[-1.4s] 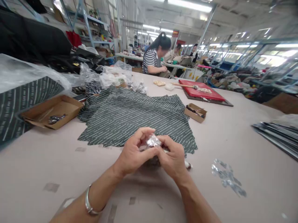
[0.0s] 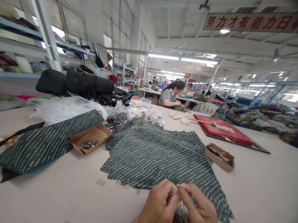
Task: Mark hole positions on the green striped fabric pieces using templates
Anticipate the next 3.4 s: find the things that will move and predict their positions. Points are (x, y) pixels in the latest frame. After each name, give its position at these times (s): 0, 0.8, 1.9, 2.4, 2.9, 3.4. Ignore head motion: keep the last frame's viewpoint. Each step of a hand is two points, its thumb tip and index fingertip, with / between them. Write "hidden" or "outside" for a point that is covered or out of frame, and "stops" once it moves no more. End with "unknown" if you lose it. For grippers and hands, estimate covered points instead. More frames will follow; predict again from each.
clear plastic bag of metal fasteners: (180, 209) (179, 208) (176, 205) (174, 202) (191, 191) (195, 194)
left hand: (178, 196)/(173, 203) (172, 185)/(175, 182) (174, 178)/(169, 180) (172, 174)/(167, 177) (191, 209)/(186, 200) (188, 198)/(187, 210)
right hand: (181, 193)/(177, 193) (176, 193)/(175, 189) (179, 186)/(179, 193) (189, 182)/(182, 185) (204, 177)/(204, 178) (208, 176)/(207, 180)

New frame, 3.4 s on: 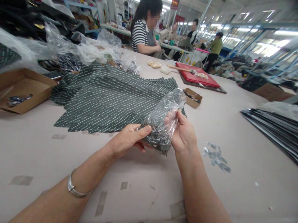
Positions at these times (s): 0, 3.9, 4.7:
clear plastic bag of metal fasteners: (162, 124) (196, 119) (203, 112)
left hand: (154, 127)/(154, 136) (151, 134)/(147, 132) (151, 134)/(147, 131)
right hand: (176, 109)/(175, 112) (205, 114)/(207, 114) (213, 103)/(214, 105)

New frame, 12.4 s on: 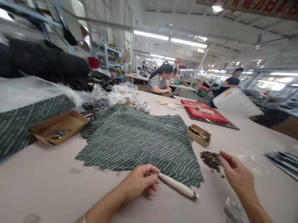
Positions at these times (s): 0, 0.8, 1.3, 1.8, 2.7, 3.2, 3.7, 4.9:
stack of green striped fabric pieces: (140, 142) (140, 142) (140, 142) (133, 150) (136, 156) (129, 155) (129, 148) (124, 152)
right hand: (218, 157)/(217, 153) (148, 116)/(149, 115) (146, 121)/(146, 121) (140, 118)/(142, 120) (174, 122)/(177, 122) (170, 127)/(173, 129) (145, 115)/(147, 115) (139, 120)/(140, 120)

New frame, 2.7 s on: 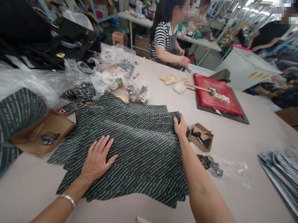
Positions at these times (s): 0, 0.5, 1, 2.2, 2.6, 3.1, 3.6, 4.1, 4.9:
white marking tool: (143, 220) hidden hidden hidden hidden hidden hidden outside (205, 197)
stack of green striped fabric pieces: (130, 152) (124, 152) (124, 145) (120, 148) (113, 155) (106, 160) (111, 164) (109, 169) (107, 168)
left hand: (116, 153)/(113, 139) (103, 166)/(101, 150) (102, 168)/(100, 152) unknown
right hand: (175, 118)/(179, 116) (169, 125)/(173, 126) (142, 106)/(145, 105) (134, 113)/(137, 112) (132, 126)/(133, 123) (165, 164)/(162, 161) outside outside (209, 212)/(206, 196)

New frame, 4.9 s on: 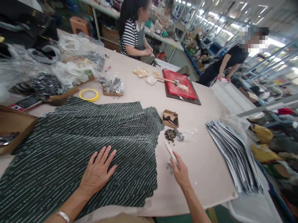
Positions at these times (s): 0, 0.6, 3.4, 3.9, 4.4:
stack of green striped fabric pieces: (88, 152) (94, 159) (66, 146) stops
green striped fabric piece with gray backing: hidden (89, 180) (74, 189) (74, 190) (72, 191)
left hand: (113, 164)/(116, 151) (105, 153)/(110, 136) (5, 205)/(29, 191) unknown
right hand: (173, 160)/(172, 153) (151, 154)/(151, 146) (117, 157)/(122, 146) (126, 155)/(124, 145) (125, 156)/(124, 146)

